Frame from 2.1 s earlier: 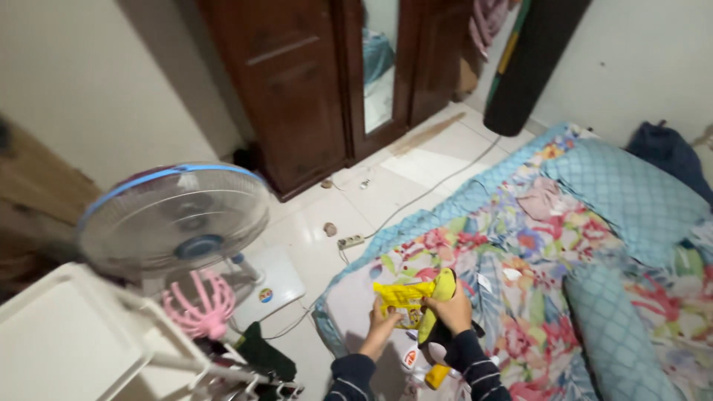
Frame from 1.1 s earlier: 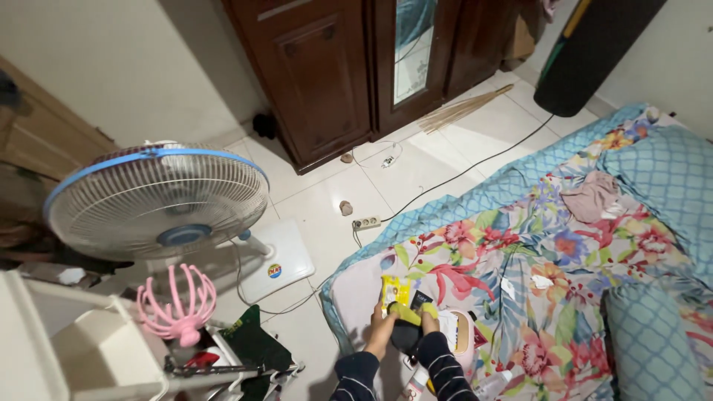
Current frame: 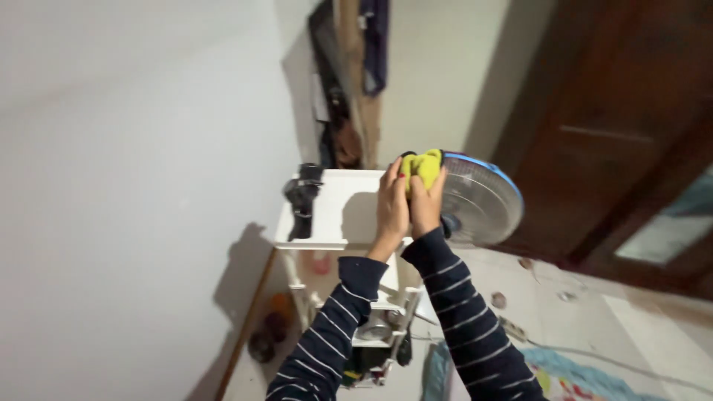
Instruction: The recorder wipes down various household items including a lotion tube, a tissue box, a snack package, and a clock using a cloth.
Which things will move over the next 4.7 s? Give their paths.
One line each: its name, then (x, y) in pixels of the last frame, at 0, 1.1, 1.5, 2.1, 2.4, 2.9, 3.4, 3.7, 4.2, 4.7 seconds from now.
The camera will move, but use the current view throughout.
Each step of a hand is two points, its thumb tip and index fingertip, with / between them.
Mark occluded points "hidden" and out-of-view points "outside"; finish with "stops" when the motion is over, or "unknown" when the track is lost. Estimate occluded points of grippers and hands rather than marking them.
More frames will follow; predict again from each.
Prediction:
yellow and grey cleaning cloth: (422, 169) (337, 198) (378, 211) (396, 224) (396, 228) (399, 226) (419, 219) (422, 217) (396, 227) (421, 221)
black watch with dark analog dial: (309, 184) (311, 179) (347, 185) (380, 251) (382, 241) (384, 237) (378, 214) (379, 215) (379, 226) (387, 214)
left hand: (400, 178)/(399, 160) (316, 189)/(304, 173) (351, 191)/(349, 182) (385, 244)/(391, 230) (386, 242)/(389, 218) (383, 247)/(387, 217) (384, 235)/(376, 208) (384, 233)/(373, 206) (391, 241)/(386, 211) (389, 234)/(383, 205)
right hand: (415, 178)/(429, 158) (325, 193)/(343, 188) (384, 197)/(379, 190) (397, 218)/(404, 205) (391, 225)/(400, 208) (389, 222)/(401, 206) (429, 209)/(427, 201) (433, 207)/(431, 200) (394, 222)/(402, 209) (426, 206)/(407, 202)

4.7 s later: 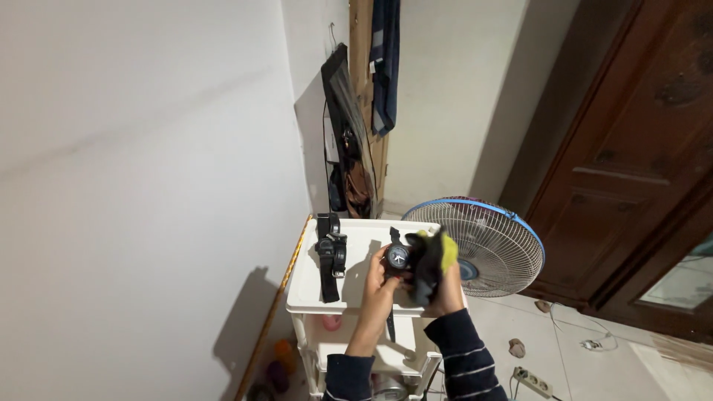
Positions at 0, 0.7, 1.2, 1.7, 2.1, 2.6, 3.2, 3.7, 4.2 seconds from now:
yellow and grey cleaning cloth: (432, 263) (406, 271) (431, 263) (411, 266) (445, 259) (447, 263) (389, 260) (375, 252) (411, 296)
black watch with dark analog dial: (398, 256) (388, 268) (393, 256) (390, 264) (396, 257) (394, 264) (321, 242) (328, 252) (358, 261)
black watch with white dial: (340, 254) (340, 254) (340, 254) (340, 254) (340, 254) (340, 254) (340, 254) (347, 237) (376, 259)
left hand: (399, 276)/(393, 247) (400, 275)/(395, 251) (393, 276)/(391, 250) (393, 270)/(391, 250) (393, 268)/(392, 250) (399, 270)/(392, 258) (315, 238)/(319, 240) (328, 251)/(319, 246) (382, 262)/(355, 242)
right hand: (437, 247)/(416, 243) (404, 259)/(406, 248) (440, 246)/(414, 251) (418, 250)/(415, 246) (455, 244)/(428, 242) (455, 248)/(426, 247) (387, 242)/(391, 238) (368, 244)/(370, 235) (405, 293)/(407, 272)

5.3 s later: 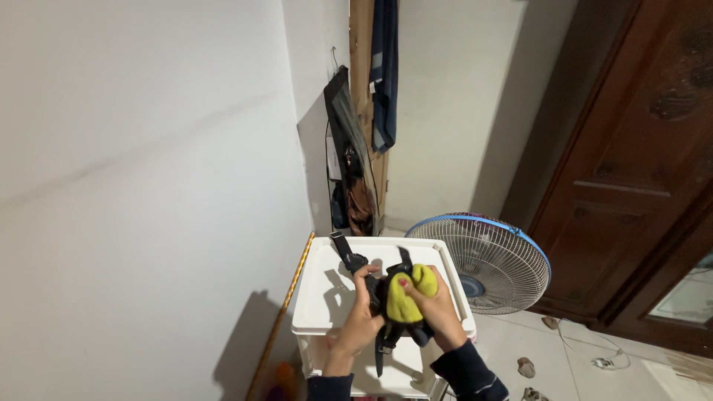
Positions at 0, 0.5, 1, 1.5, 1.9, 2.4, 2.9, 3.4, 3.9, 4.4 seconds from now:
yellow and grey cleaning cloth: (409, 299) (414, 304) (414, 311) (442, 296) (414, 317) (422, 306) (440, 302) (453, 295) (415, 322) (424, 317)
black watch with dark analog dial: (379, 293) (381, 294) (381, 294) (372, 290) (378, 295) (389, 299) (390, 304) (386, 306) (369, 290) (377, 298)
black watch with white dial: (399, 275) (404, 275) (404, 278) (399, 288) (403, 288) (414, 274) (414, 318) (411, 323) (398, 279) (395, 279)
left hand: (388, 317)/(377, 265) (400, 311)/(384, 267) (399, 310)/(379, 266) (393, 308)/(372, 265) (398, 305)/(378, 267) (405, 319)/(401, 274) (409, 325)/(400, 286) (402, 327)/(397, 289) (395, 292)/(379, 269) (370, 278)/(378, 271)
right hand: (402, 287)/(408, 272) (402, 293)/(413, 275) (399, 301)/(412, 275) (452, 279)/(431, 278) (400, 301)/(410, 282) (410, 288)/(413, 277) (446, 282)/(436, 271) (462, 276)/(446, 271) (400, 304)/(403, 288) (408, 299)/(407, 284)

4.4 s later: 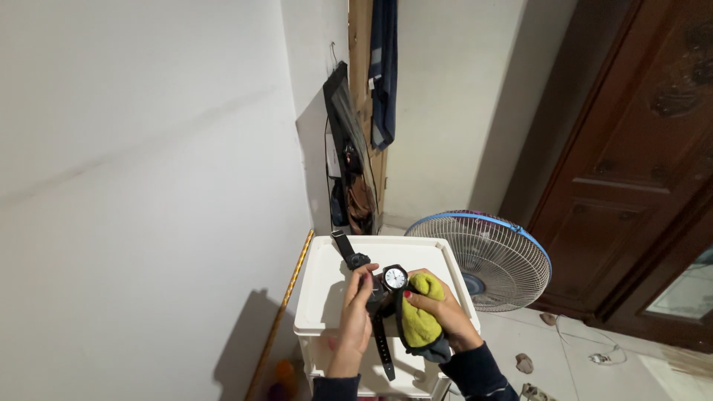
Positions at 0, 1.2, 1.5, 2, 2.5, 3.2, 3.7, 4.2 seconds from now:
yellow and grey cleaning cloth: (423, 315) (430, 321) (419, 329) (412, 330) (401, 314) (377, 303) (368, 297) (366, 296)
black watch with dark analog dial: (375, 296) (374, 305) (373, 292) (371, 290) (354, 286) (325, 283) (322, 282) (319, 284)
black watch with white dial: (394, 277) (400, 284) (389, 302) (383, 308) (370, 303) (338, 299) stops
black digital watch: (358, 262) (358, 262) (358, 262) (358, 262) (358, 262) (358, 262) (358, 262) (334, 262)
left hand: (368, 276)/(377, 269) (367, 285)/(371, 271) (389, 286)/(379, 271) (381, 286)/(379, 278) (363, 282)/(365, 279) (334, 273)/(335, 262) (335, 271)/(337, 266) (329, 273)/(332, 270)
right hand: (407, 297)/(406, 281) (410, 305)/(404, 287) (399, 314)/(397, 297) (390, 312)/(396, 298) (397, 294)/(400, 286) (367, 289)/(357, 270) (355, 281)/(346, 274) (349, 283)/(333, 268)

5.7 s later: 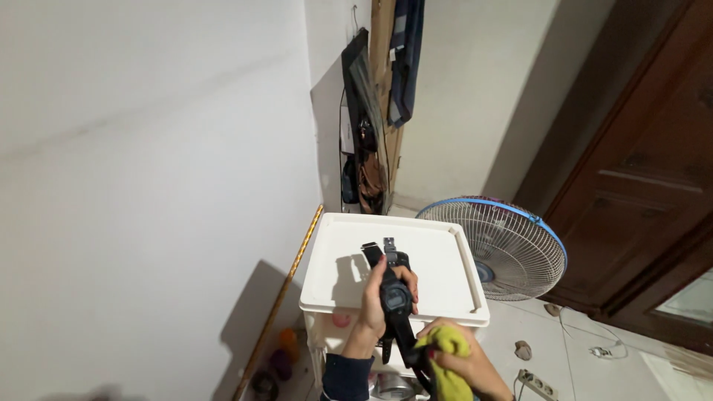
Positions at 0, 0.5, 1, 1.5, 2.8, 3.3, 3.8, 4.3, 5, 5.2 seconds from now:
yellow and grey cleaning cloth: (448, 362) (462, 366) (462, 380) (471, 343) (455, 317) (453, 320) (425, 318) (430, 324) (415, 319) (424, 321)
left hand: (379, 256)/(408, 289) (383, 256)/(409, 290) (383, 253)/(409, 285) (375, 253)/(409, 288) (382, 263)/(416, 299) (381, 260)/(414, 296) (374, 262)/(418, 283) (384, 263)/(424, 278) (382, 260)/(413, 268) (382, 262)/(413, 267)
right hand: (435, 358)/(423, 338) (449, 365)/(433, 347) (458, 391)/(442, 372) (463, 335)/(459, 319) (447, 297)/(454, 291) (445, 299)/(451, 289) (414, 305)/(427, 287) (413, 308)/(426, 289) (401, 313)/(418, 284) (406, 308)/(417, 288)

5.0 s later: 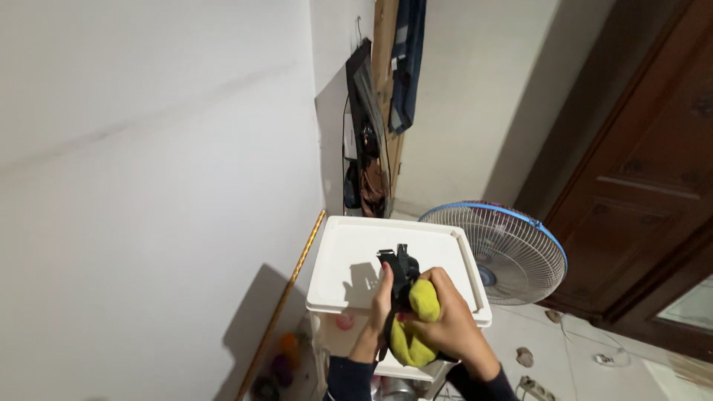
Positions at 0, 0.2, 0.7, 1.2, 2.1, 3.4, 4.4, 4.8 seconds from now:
yellow and grey cleaning cloth: (417, 324) (426, 326) (479, 335) (421, 365) (498, 372) (457, 364) (441, 384) (444, 384)
black watch with dark analog dial: (408, 266) (411, 269) (398, 269) (392, 265) hidden (397, 265) hidden hidden
black watch with white dial: hidden hidden hidden hidden (406, 322) (404, 324) (385, 308) (382, 306)
black digital watch: (400, 292) (401, 294) (403, 301) (417, 291) (435, 291) (431, 292) (377, 262) (375, 262)
left hand: (384, 266)/(415, 274) (384, 268)/(414, 274) (379, 265)/(414, 294) (391, 272)/(408, 283) (413, 278)/(422, 289) (419, 299)/(425, 276) (383, 271)/(386, 253) (378, 268)/(382, 252)
right hand: (403, 318)/(419, 290) (407, 313)/(418, 294) (483, 301)/(485, 296) (419, 312)/(430, 281) (455, 302)/(441, 299) (442, 325)/(440, 288) (423, 357)/(433, 338) (426, 347)/(443, 336)

